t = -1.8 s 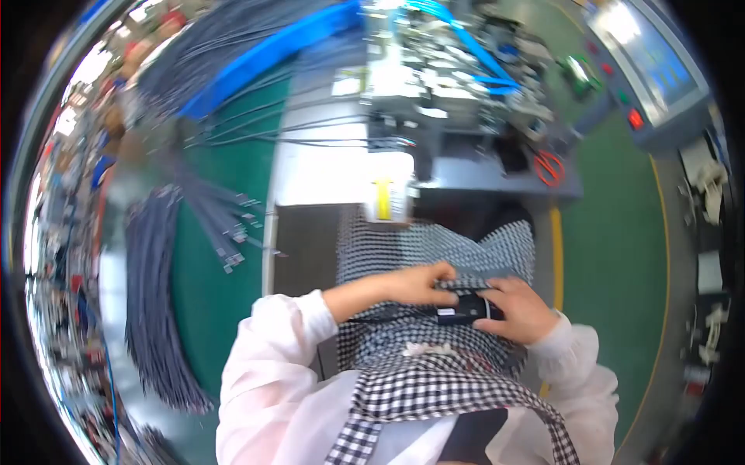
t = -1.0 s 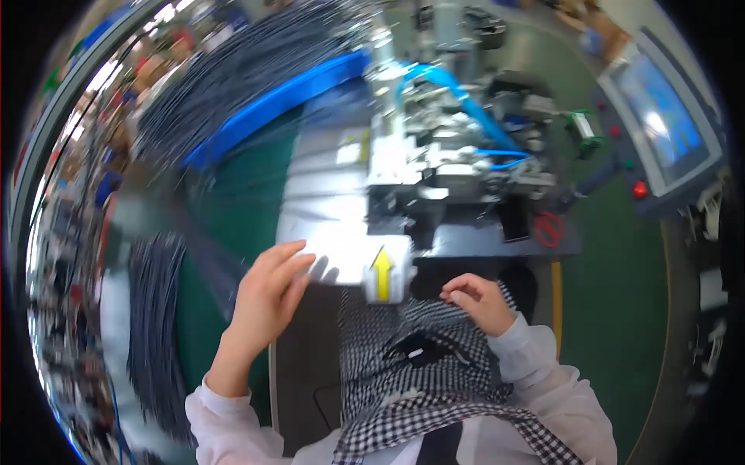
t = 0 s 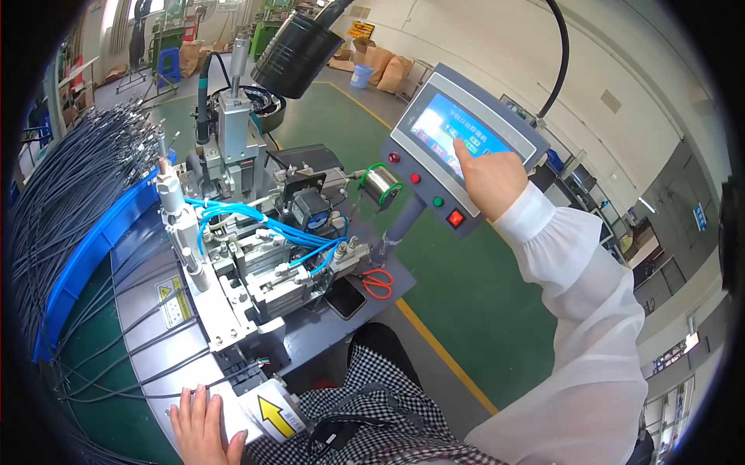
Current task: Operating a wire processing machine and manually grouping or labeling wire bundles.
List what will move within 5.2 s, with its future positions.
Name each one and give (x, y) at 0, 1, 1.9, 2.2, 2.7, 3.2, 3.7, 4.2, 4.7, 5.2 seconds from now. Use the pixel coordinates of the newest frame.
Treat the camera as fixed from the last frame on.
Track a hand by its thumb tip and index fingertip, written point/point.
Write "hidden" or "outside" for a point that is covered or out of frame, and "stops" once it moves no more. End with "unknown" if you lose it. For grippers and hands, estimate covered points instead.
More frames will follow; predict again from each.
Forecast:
left hand: (239, 436)/(216, 397) (244, 435)/(216, 398) (230, 432)/(201, 395) (226, 430)/(201, 396) (229, 429)/(203, 396) (229, 433)/(204, 399) (231, 436)/(202, 402) (232, 432)/(206, 396) (232, 435)/(213, 403) (227, 432)/(211, 403)
right hand: (480, 172)/(460, 140) (425, 258)/(408, 231) (345, 444)/(331, 438) (343, 443)/(330, 439) (341, 439)/(329, 437) (336, 433)/(323, 432) (328, 429)/(316, 428) (350, 411)/(331, 404) (472, 230)/(453, 195) (499, 186)/(474, 152)

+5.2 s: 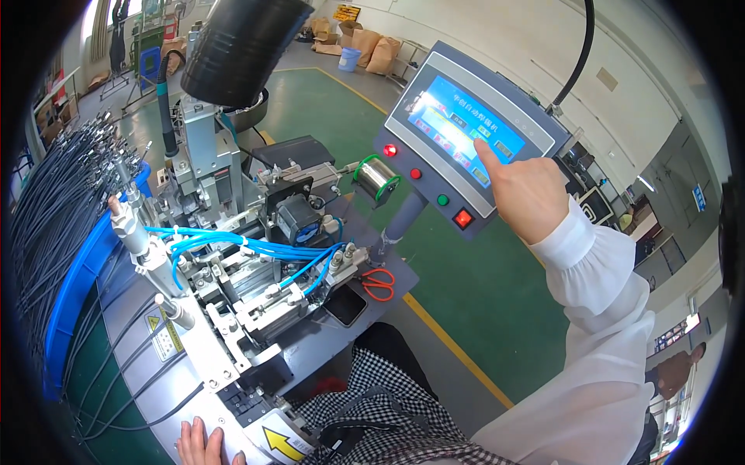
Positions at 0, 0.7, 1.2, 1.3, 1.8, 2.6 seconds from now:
left hand: (237, 457)/(218, 432) (233, 459)/(215, 436) (153, 425)/(147, 403) (119, 353)/(118, 338) (245, 235)/(234, 237) (108, 259)/(108, 277)
right hand: (511, 181)/(482, 142) (425, 328)/(400, 302) (323, 356)/(317, 353) (318, 357)/(314, 354) (304, 359)/(300, 354) (318, 354)/(317, 353)

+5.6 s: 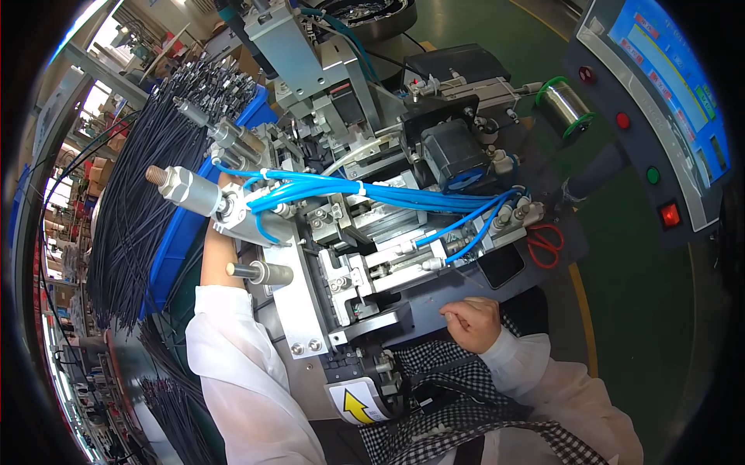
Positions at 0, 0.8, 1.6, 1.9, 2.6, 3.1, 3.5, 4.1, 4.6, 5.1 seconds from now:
black box with white QR label: (426, 398) (426, 398) (426, 398) (426, 398) (426, 398) (442, 416) (489, 426) (527, 393) (533, 377) (534, 378)
left hand: (246, 204)/(251, 205) (244, 191)/(249, 188) (246, 171)/(251, 164) (247, 166)/(251, 159) outside/(390, 444) (425, 405)/(424, 404) (451, 410)/(452, 406) (460, 399)/(446, 392) (472, 398)/(466, 380) (467, 393)/(464, 378)
right hand: (451, 311)/(447, 310) (450, 310)/(447, 309) (447, 309)/(446, 309) (449, 310)/(447, 309) (473, 416)/(462, 410) (461, 415)/(448, 408) (512, 421)/(507, 402) (539, 362)/(517, 371) (548, 349)/(533, 350) (548, 359)/(544, 344)

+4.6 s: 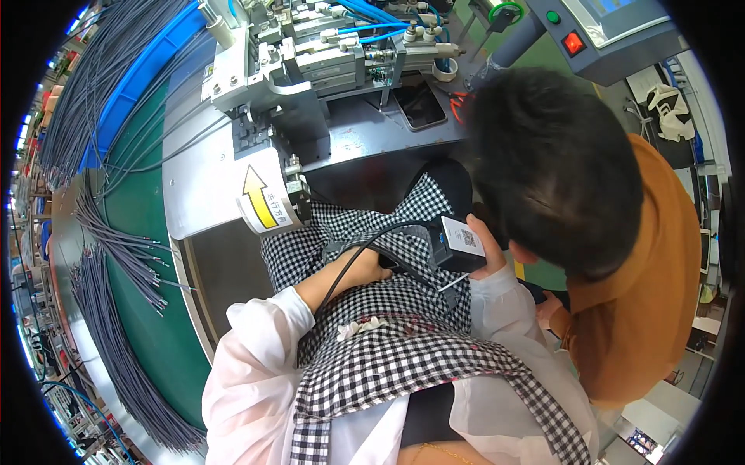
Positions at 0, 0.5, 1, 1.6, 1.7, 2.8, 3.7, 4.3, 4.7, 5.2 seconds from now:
black box with white QR label: (458, 245) (459, 244) (453, 242) (449, 243) (447, 245) (445, 243) (469, 221) (467, 217) (453, 212) (453, 226)
black power bank: hidden hidden hidden hidden hidden (402, 304) (368, 276) (371, 300) (392, 298) (361, 276)
left hand: (392, 273)/(386, 254) (387, 269)/(384, 254) (397, 281)/(394, 274) (378, 274)/(367, 266) (380, 276)/(369, 266) (393, 334)/(395, 296) (338, 246)/(363, 258) (337, 313)/(368, 278) (376, 295)/(375, 294) (343, 281)/(344, 260)
right hand: (474, 219)/(457, 218) (473, 225)/(469, 211) (468, 226)/(464, 205) (462, 215)/(439, 219) (459, 214)/(437, 218) (461, 206)/(436, 210) (492, 193)/(463, 197) (489, 188)/(461, 190) (478, 183)/(447, 186) (480, 192)/(453, 188)

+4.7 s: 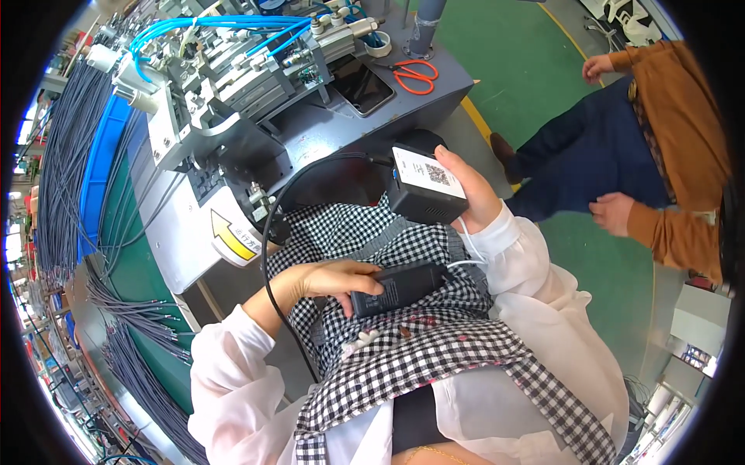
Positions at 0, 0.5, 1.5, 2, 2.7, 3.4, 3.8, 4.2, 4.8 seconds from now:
black box with white QR label: (427, 186) (430, 200) (382, 286) (365, 275) (388, 266) (387, 258) (371, 259) (372, 260) (359, 281)
black power bank: (396, 288) (362, 275) hidden hidden hidden hidden hidden hidden hidden
left hand: (377, 291)/(380, 289) (345, 284)/(340, 265) (339, 276)/(354, 248) (357, 252)/(366, 237) (367, 277)/(371, 255) (389, 284)/(389, 259) (366, 277)/(356, 256) (368, 275)/(357, 257) (365, 293)/(361, 270)
right hand: (443, 149)/(412, 162) (447, 158)/(419, 162) (375, 263)/(366, 255) (386, 279)/(366, 265) (393, 243)/(403, 249) (398, 250)/(409, 250) (385, 286)/(386, 279) (386, 285)/(389, 279) (366, 317)/(360, 316)

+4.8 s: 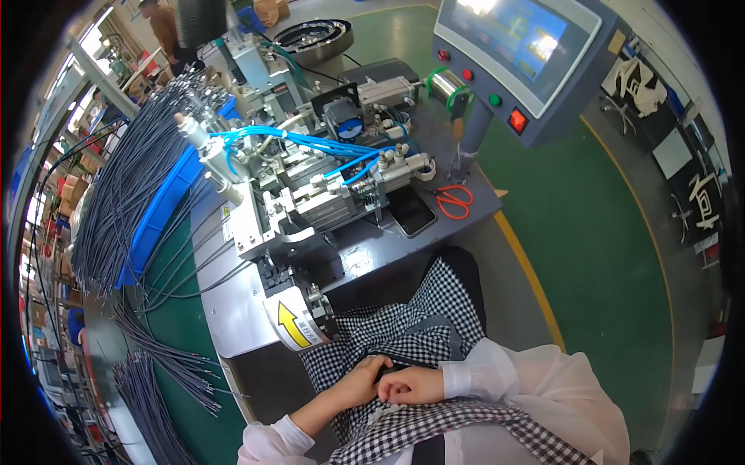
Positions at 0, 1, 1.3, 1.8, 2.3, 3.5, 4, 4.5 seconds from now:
left hand: (391, 383)/(390, 363) (350, 411)/(363, 392) (180, 227)/(188, 220) (221, 170)/(221, 166) (229, 166)/(231, 167) (228, 163)/(233, 158) (215, 170)/(212, 160) (198, 173)/(196, 169)
right hand: (392, 402)/(386, 401) (410, 330)/(405, 329) (436, 281)/(428, 276) (509, 173)/(478, 129) (565, 82)/(522, 34) (476, 306)/(465, 289) (448, 351)/(445, 342) (442, 354)/(439, 344)

